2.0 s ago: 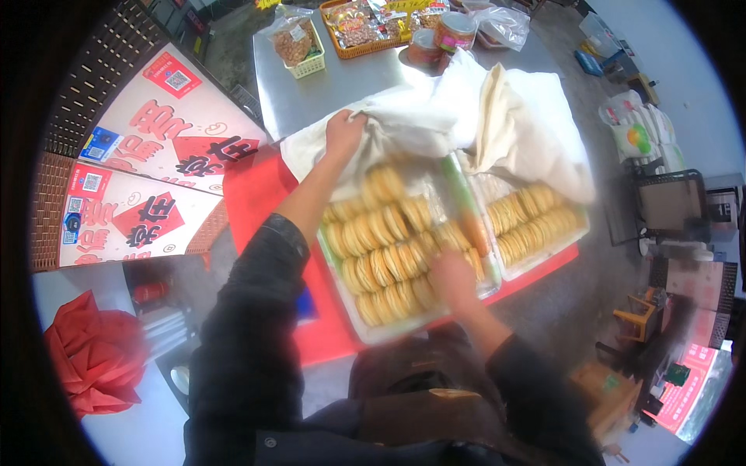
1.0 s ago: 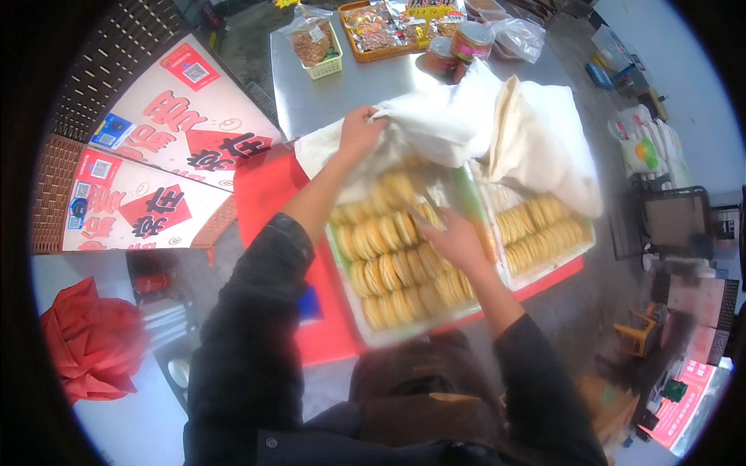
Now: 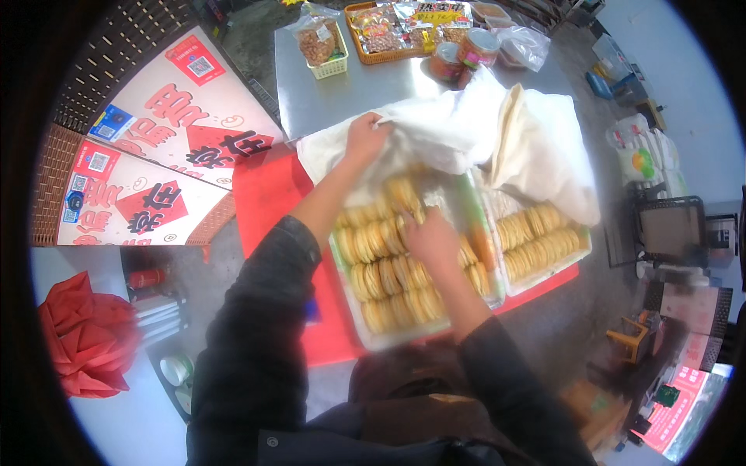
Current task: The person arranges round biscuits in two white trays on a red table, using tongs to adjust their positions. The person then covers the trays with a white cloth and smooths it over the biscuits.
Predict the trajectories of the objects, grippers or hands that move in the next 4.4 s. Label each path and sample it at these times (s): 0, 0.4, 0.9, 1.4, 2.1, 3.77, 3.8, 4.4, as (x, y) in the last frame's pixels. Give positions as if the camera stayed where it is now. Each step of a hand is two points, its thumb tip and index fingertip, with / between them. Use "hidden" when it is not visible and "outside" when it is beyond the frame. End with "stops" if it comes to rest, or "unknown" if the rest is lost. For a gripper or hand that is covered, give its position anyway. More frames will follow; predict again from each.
metal tongs: (414, 217) (412, 225) (411, 226) (412, 215) (469, 222) (467, 225) (470, 226) (404, 218)
round golden biscuit: (402, 191) (402, 191) (402, 191) (402, 193) (452, 196) (446, 216) stops
right hand: (410, 218)/(428, 220) (411, 235)/(429, 226) (407, 233)/(429, 217) (411, 223)/(422, 226) (481, 245)/(483, 233) (477, 242)/(482, 243) (481, 242)/(487, 241) (411, 241)/(423, 234)

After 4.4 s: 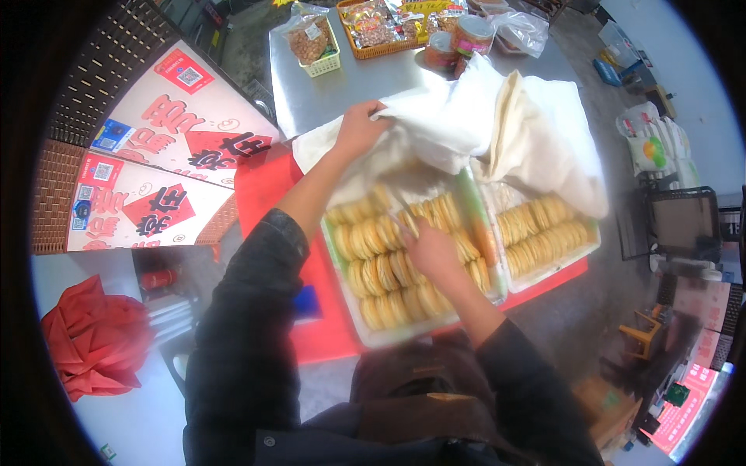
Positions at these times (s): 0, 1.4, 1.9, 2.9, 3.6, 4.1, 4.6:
metal tongs: (400, 213) (422, 216) (479, 235) (460, 250) (461, 237) (459, 238) (463, 230)
round golden biscuit: (380, 197) (406, 185) (467, 214) stops
left hand: (392, 121)/(388, 115) (392, 117)/(387, 112) (388, 118)/(383, 115) (383, 148)/(364, 133) (406, 315)/(389, 291) (406, 330)/(390, 305) (403, 331)/(387, 306)
right hand: (407, 237)/(420, 230) (428, 230)/(435, 220) (475, 259)/(486, 244) (460, 264)/(475, 248) (457, 250)/(472, 244) (455, 250)/(470, 239) (456, 244)/(472, 232)

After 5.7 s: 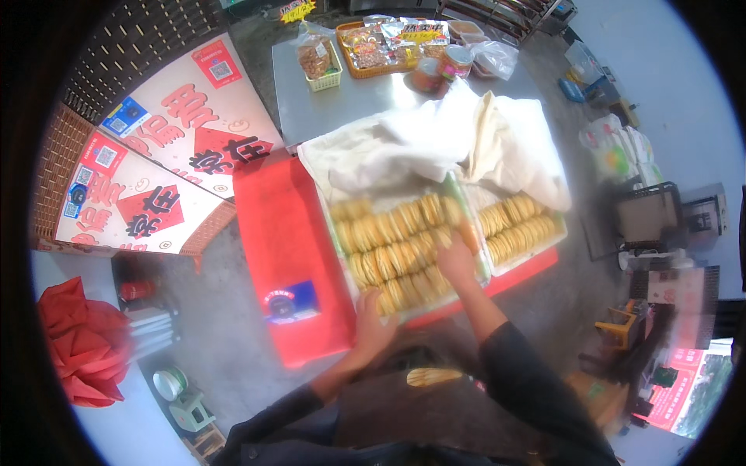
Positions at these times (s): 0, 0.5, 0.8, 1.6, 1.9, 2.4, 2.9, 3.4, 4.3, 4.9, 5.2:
metal tongs: (445, 233) (446, 241) (439, 238) (440, 221) (436, 214) (441, 212) (441, 218) (433, 243) (429, 237) (444, 248) (421, 252)
left hand: (395, 314)/(378, 290) (399, 316)/(383, 292) (404, 319)/(388, 296) (371, 328)/(360, 306) (359, 332)/(347, 309) (352, 335)/(338, 312) (369, 327)/(353, 306) stops
right hand: (438, 243)/(454, 232) (446, 253)/(460, 240) (440, 245)/(450, 232) (435, 223)/(440, 220) (439, 219)/(444, 226) (447, 219)/(457, 227) (453, 231)/(463, 230) (436, 254)/(446, 244) (433, 244)/(436, 250) (441, 264)/(455, 251) (421, 265)/(434, 254)

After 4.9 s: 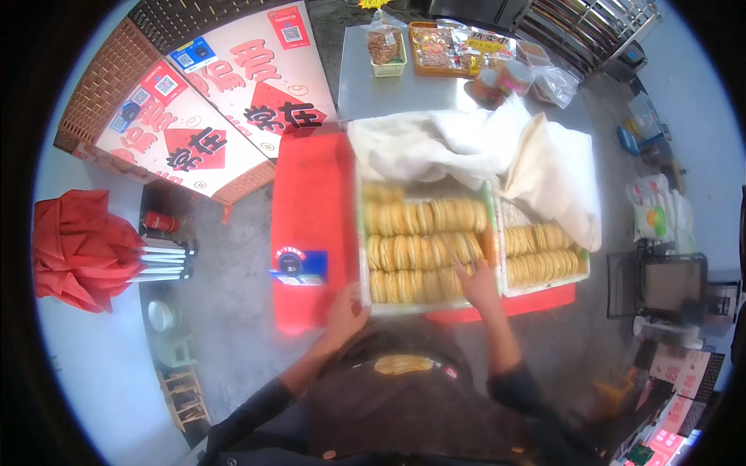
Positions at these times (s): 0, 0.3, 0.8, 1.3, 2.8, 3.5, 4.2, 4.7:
metal tongs: (463, 254) (440, 251) (426, 234) (423, 233) (423, 232) (426, 237) (432, 234) (440, 242)
left hand: (367, 308)/(357, 282) (366, 308)/(356, 284) (362, 308)/(350, 284) (357, 307)/(346, 283) (358, 309)/(348, 285) (352, 308)/(343, 284) (344, 309)/(336, 285) (352, 311)/(342, 289)
right hand: (456, 268)/(473, 260) (436, 263)/(452, 257) (435, 249)/(442, 254) (428, 245)/(444, 238) (424, 249)/(442, 238) (431, 248)/(444, 242) (430, 237)/(437, 240) (441, 250)/(456, 241)

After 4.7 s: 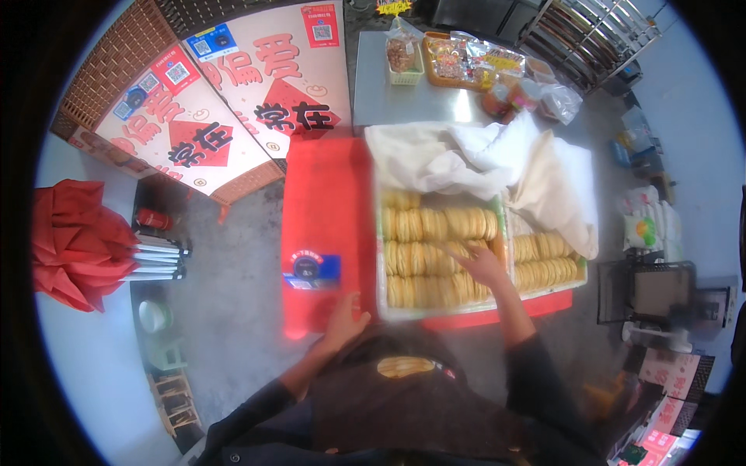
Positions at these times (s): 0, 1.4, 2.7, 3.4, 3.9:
metal tongs: (455, 248) (438, 249) (487, 274) (502, 275) (502, 274)
left hand: (367, 315)/(357, 293) (369, 309)/(360, 288) (374, 308)/(367, 289) (380, 307)/(374, 289) (382, 308)/(375, 288)
right hand: (457, 256)/(469, 248) (439, 266)/(448, 251) (484, 290)/(494, 281) (504, 293)/(515, 285) (503, 289)/(513, 282)

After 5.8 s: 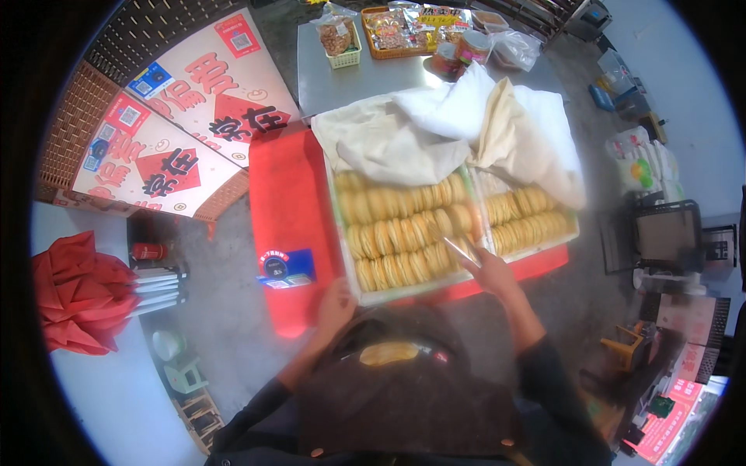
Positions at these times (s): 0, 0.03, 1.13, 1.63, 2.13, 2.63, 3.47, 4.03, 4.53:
metal tongs: (458, 247) (458, 247) (452, 236) (463, 253) (480, 273) (488, 270) (478, 265) (446, 260) (438, 263)
right hand: (464, 262)/(476, 250) (463, 261)/(477, 252) (460, 247)/(470, 253) (468, 265)/(483, 259) (484, 294)/(497, 287) (492, 287)/(504, 280) (482, 285)/(491, 280) (460, 289)/(472, 275) (439, 276)/(455, 265)

